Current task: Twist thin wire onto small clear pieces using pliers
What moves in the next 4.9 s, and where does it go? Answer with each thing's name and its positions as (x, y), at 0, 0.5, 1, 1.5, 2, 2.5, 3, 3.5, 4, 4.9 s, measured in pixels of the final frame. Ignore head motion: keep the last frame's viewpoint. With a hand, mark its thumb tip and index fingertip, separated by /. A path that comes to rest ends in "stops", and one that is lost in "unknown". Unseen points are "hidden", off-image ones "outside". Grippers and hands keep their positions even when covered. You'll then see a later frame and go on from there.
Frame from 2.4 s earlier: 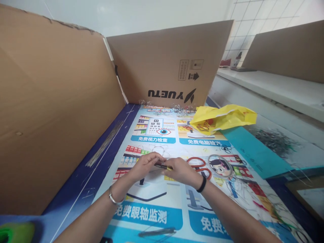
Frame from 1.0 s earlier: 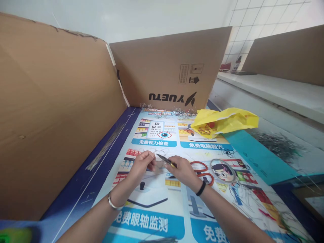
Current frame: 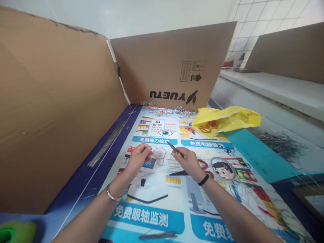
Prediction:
small clear piece with thin wire: (158, 154) (160, 151) (163, 150) (164, 152) (162, 152) (162, 152) (163, 152) (164, 152) stops
left hand: (152, 148)/(151, 152) (156, 145)/(157, 148) (160, 147)/(163, 147) (163, 149)/(166, 150) (160, 148)/(161, 147) (160, 148)/(160, 147) (161, 147)/(161, 149) (163, 148)/(163, 150) stops

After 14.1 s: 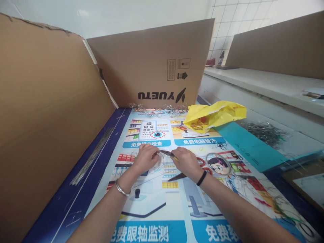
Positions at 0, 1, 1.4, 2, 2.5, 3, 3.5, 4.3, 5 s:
left hand: (156, 155)/(160, 155) (157, 153)/(161, 151) (156, 153)/(161, 154) (158, 153)/(161, 155) (158, 153)/(161, 155) (158, 152)/(160, 155) (157, 151)/(159, 153) stops
right hand: (173, 156)/(173, 156) (173, 156)/(173, 156) (173, 155)/(173, 156) (172, 155)/(173, 155) (172, 155)/(173, 155) (172, 155)/(173, 155) (173, 154)/(172, 151) (174, 153)/(172, 150) (175, 151)/(174, 149)

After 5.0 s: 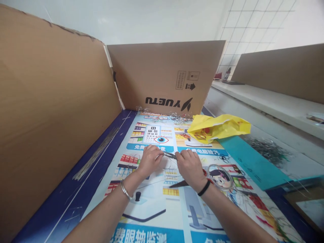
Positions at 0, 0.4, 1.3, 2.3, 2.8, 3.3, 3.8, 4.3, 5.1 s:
left hand: (162, 154)/(163, 156) (161, 154)/(163, 157) (161, 156)/(163, 159) (160, 156)/(163, 160) (161, 155)/(163, 157) (160, 154)/(163, 157) (162, 157)/(165, 159) (163, 159)/(165, 162) (165, 162)/(167, 165)

